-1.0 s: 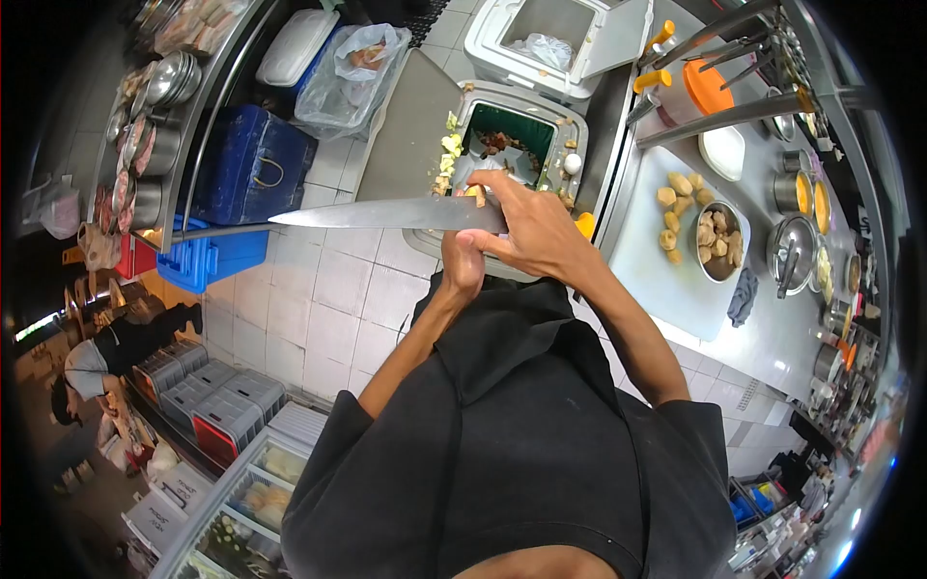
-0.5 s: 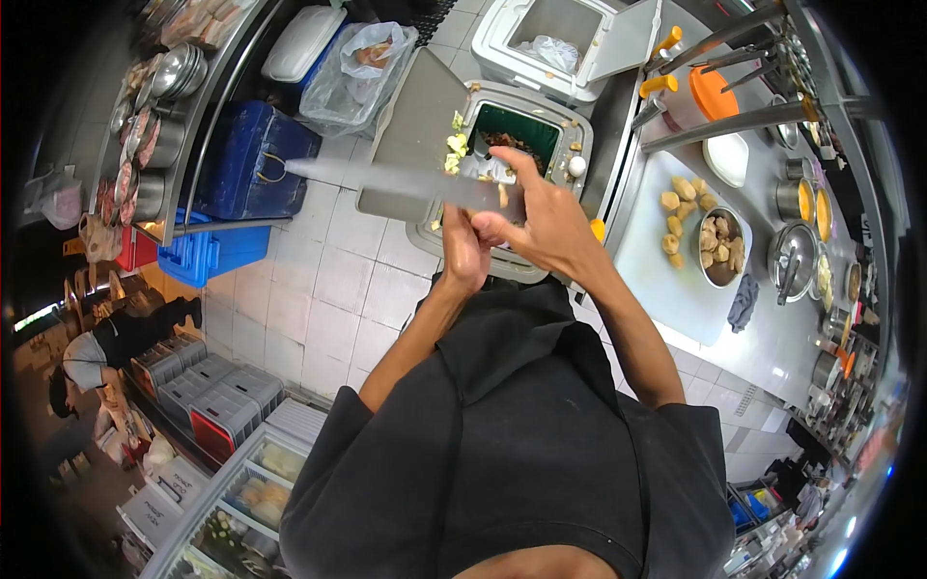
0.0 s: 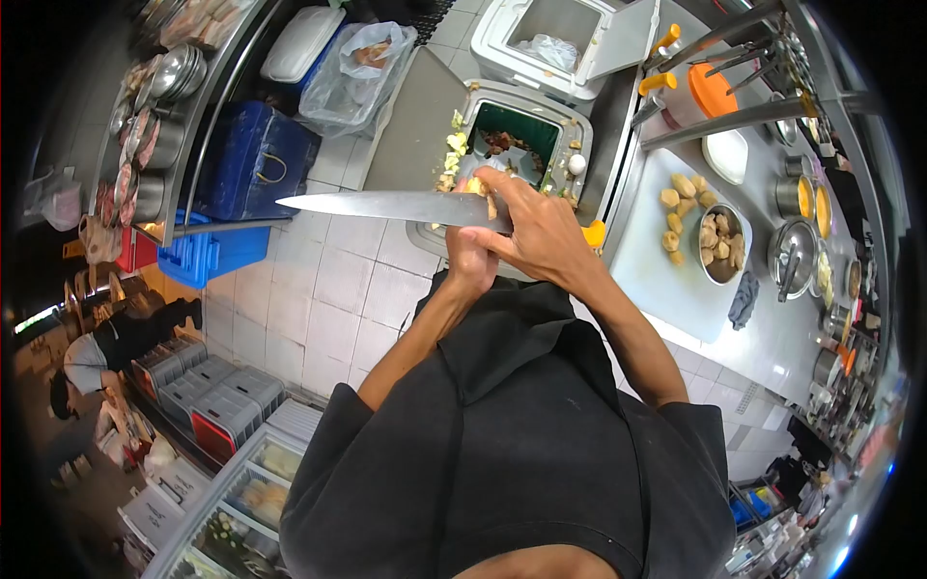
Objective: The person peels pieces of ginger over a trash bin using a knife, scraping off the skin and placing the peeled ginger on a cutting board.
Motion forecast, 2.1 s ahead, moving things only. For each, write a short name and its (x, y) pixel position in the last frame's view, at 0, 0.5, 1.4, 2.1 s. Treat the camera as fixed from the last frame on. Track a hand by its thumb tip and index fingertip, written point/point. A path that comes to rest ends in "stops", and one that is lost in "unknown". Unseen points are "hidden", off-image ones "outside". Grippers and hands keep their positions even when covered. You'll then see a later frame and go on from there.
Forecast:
large knife with yellow handle: (440, 208) (459, 157) (450, 219) (475, 204)
piece of ginger: (474, 188) (480, 206) (477, 197) (480, 228)
left hand: (463, 198)/(477, 170) (458, 172)/(499, 203) (470, 191)/(492, 173) (463, 194)/(482, 217)
right hand: (469, 234)/(485, 170) (489, 194)/(512, 152) (475, 242)/(480, 175) (516, 184)/(532, 135)

